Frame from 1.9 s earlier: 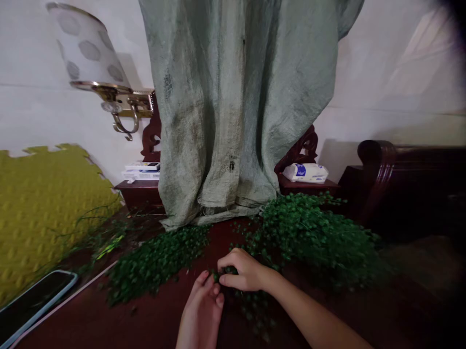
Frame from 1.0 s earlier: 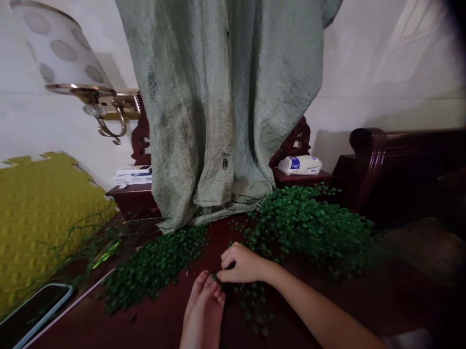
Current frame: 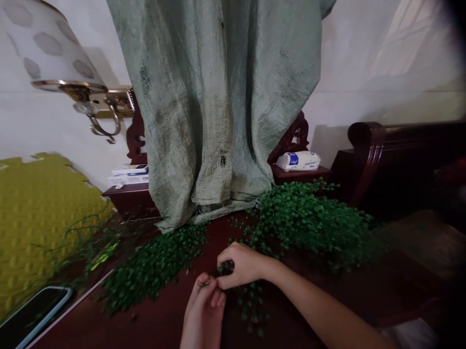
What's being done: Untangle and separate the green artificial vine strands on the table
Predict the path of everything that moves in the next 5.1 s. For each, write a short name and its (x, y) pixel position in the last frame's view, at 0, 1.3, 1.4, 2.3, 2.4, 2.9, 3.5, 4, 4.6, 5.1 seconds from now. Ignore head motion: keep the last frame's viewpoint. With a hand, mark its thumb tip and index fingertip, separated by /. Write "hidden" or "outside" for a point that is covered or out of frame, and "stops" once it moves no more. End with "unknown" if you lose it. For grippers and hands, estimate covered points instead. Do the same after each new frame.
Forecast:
left hand: (214, 280)/(206, 279) (219, 278)/(208, 288) (219, 278)/(208, 289) (223, 283)/(206, 298) (223, 283)/(205, 299) (220, 283)/(205, 301) (216, 277)/(207, 288) (203, 282)/(201, 273) (207, 281)/(205, 265) (211, 280)/(208, 266)
right hand: (217, 285)/(219, 276) (216, 297)/(219, 279) (216, 298)/(219, 279) (220, 298)/(219, 280) (220, 299)/(219, 279) (219, 300)/(219, 280) (217, 293)/(219, 279) (213, 281)/(223, 278) (213, 289)/(224, 279) (213, 290)/(221, 279)

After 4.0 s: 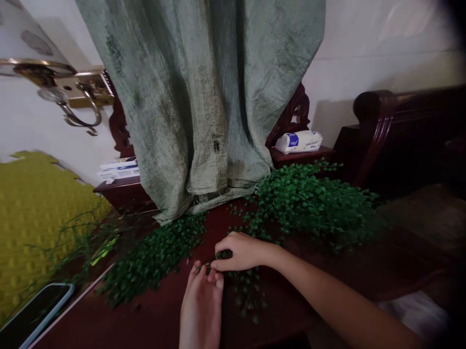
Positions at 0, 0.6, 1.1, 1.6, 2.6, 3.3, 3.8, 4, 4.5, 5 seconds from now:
green artificial vine strand: (243, 281) (245, 284) (246, 284) (246, 284) (245, 279) (246, 284) (252, 290) (251, 295) (249, 302) (245, 297)
left hand: (203, 271)/(200, 262) (207, 270)/(204, 254) (211, 269)/(207, 255) (209, 268)/(206, 256) (207, 265)/(203, 261) (210, 264)/(205, 262) unknown
right hand: (212, 269)/(223, 266) (212, 277)/(224, 266) (213, 278)/(221, 266) (213, 278)/(224, 266) (215, 270)/(209, 266) (215, 268)/(216, 266) (218, 271)/(217, 272) (215, 273)/(215, 272) (209, 275)/(210, 271) (210, 267)/(210, 262)

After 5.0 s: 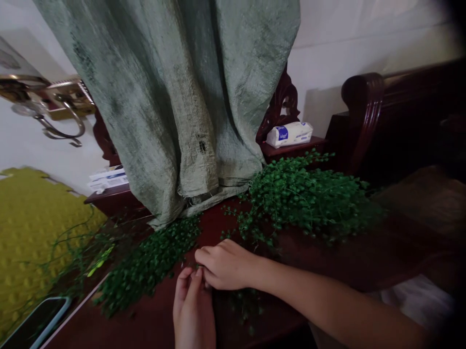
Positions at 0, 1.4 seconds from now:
green artificial vine strand: (239, 298) (237, 275)
left hand: (198, 270)/(192, 269) (209, 268)/(205, 262)
right hand: (202, 270)/(202, 265) (205, 247)/(208, 244)

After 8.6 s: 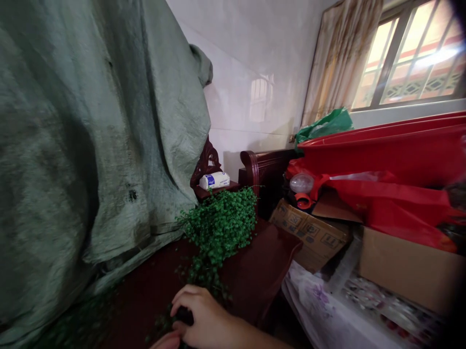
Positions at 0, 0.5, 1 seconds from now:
green artificial vine strand: (177, 322) (168, 335) (178, 342)
right hand: (171, 329)/(167, 320) (169, 332)/(165, 323) (194, 327)/(184, 332)

